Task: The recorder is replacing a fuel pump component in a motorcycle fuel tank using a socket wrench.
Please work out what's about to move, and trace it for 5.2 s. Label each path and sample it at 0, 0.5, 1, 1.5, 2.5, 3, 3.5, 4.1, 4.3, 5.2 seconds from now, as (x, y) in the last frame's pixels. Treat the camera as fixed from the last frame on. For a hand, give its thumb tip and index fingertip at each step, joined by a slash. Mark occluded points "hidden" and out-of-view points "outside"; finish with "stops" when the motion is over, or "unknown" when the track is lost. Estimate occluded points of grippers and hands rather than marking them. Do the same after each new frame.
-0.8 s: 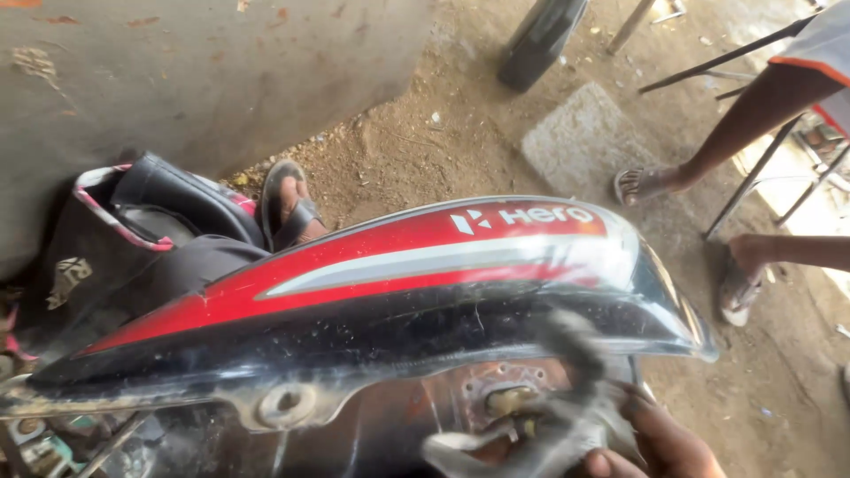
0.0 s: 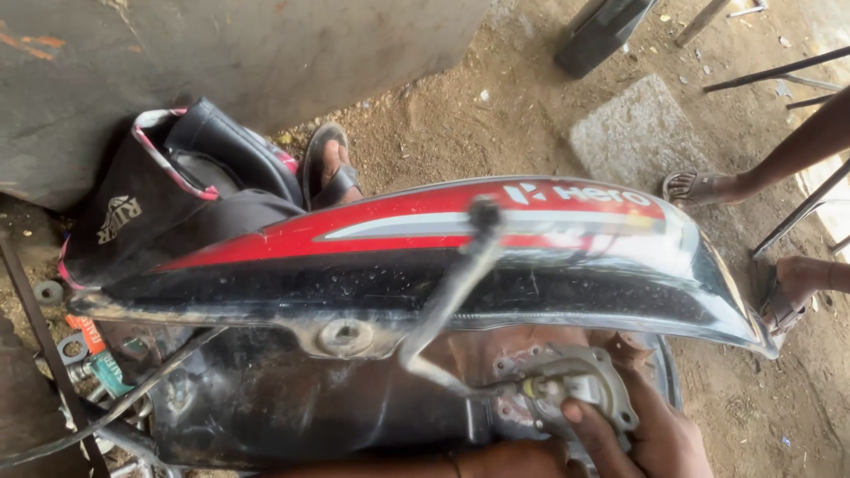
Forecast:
red and black Hero fuel tank: (432, 312) (426, 306) (418, 296) (409, 291) (415, 289) (409, 290) (418, 285) (410, 300) (405, 321) (402, 351)
fuel pump assembly with hose: (568, 392) (547, 384) (543, 352) (538, 356) (546, 362) (538, 374) (536, 383) (527, 388) (520, 392) (510, 437)
right hand: (577, 408)/(597, 360) (548, 402)/(567, 364) (542, 365)/(565, 353) (529, 374)/(554, 357) (571, 372)/(559, 339) (570, 380)/(560, 334) (584, 398)/(562, 365) (564, 412)/(545, 372) (553, 413)/(542, 377) (523, 439)/(537, 386)

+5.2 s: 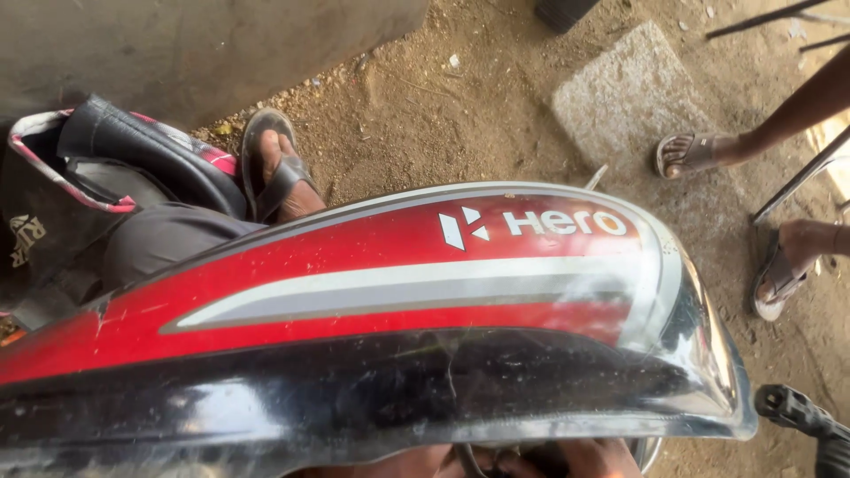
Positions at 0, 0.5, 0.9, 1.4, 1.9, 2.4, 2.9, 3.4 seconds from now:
red and black Hero fuel tank: (372, 378) (388, 364) (381, 320) (399, 329) (410, 331) (404, 341) (389, 334) (381, 334)
fuel pump assembly with hose: (502, 465) (521, 420) (523, 405) (528, 410) (523, 409) (517, 416) stops
left hand: (491, 461)/(490, 357) (487, 466)/(493, 374) (496, 466)/(490, 387) (495, 477)/(495, 367) (488, 464)/(483, 388) (482, 457)/(485, 384) (476, 451)/(480, 380) (480, 458)/(482, 373)
right hand: (519, 454)/(534, 396) (535, 445)/(539, 379) (583, 449)/(580, 379) (588, 446)/(574, 393) (584, 448)/(565, 377) (567, 443)/(566, 382) (568, 437)/(556, 370) (571, 439)/(557, 373)

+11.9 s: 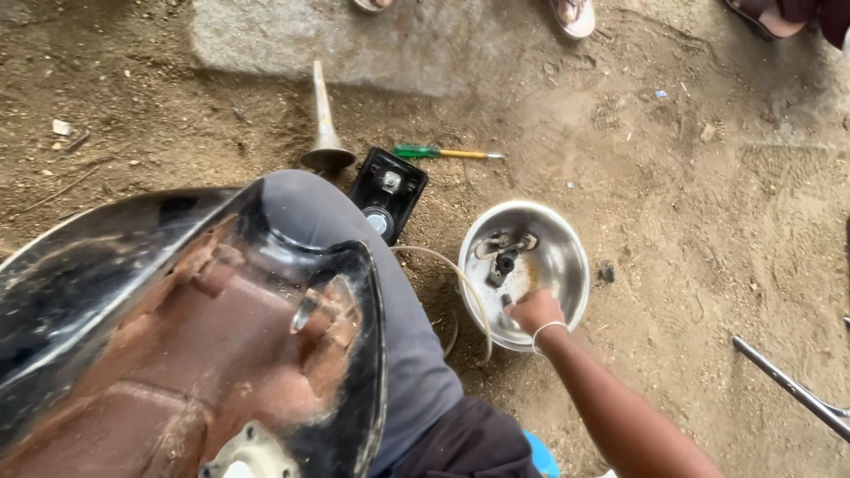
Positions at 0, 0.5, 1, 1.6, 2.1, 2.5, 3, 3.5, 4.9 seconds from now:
right hand: (505, 310)/(510, 311) (512, 307)/(514, 307) (393, 440)/(359, 405) outside outside outside outside/(274, 465) outside outside/(272, 461)

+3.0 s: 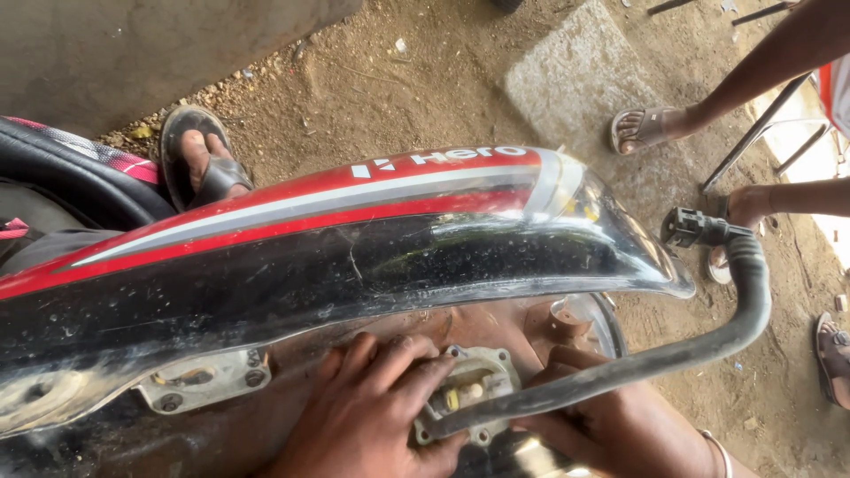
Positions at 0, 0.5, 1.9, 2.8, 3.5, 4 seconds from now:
red and black Hero fuel tank: (305, 319) (301, 325) (309, 317) (331, 318) (339, 319) (349, 328)
left hand: (450, 457)/(437, 369) (448, 455)/(437, 365) (449, 459)/(434, 343) (452, 470)/(434, 339) (446, 471)/(420, 374) (443, 467)/(419, 386)
right hand: (531, 428)/(527, 408) (533, 437)/(524, 413) (529, 421)/(529, 404) (538, 435)/(549, 421) (558, 410)/(555, 399) (551, 418)/(551, 401)

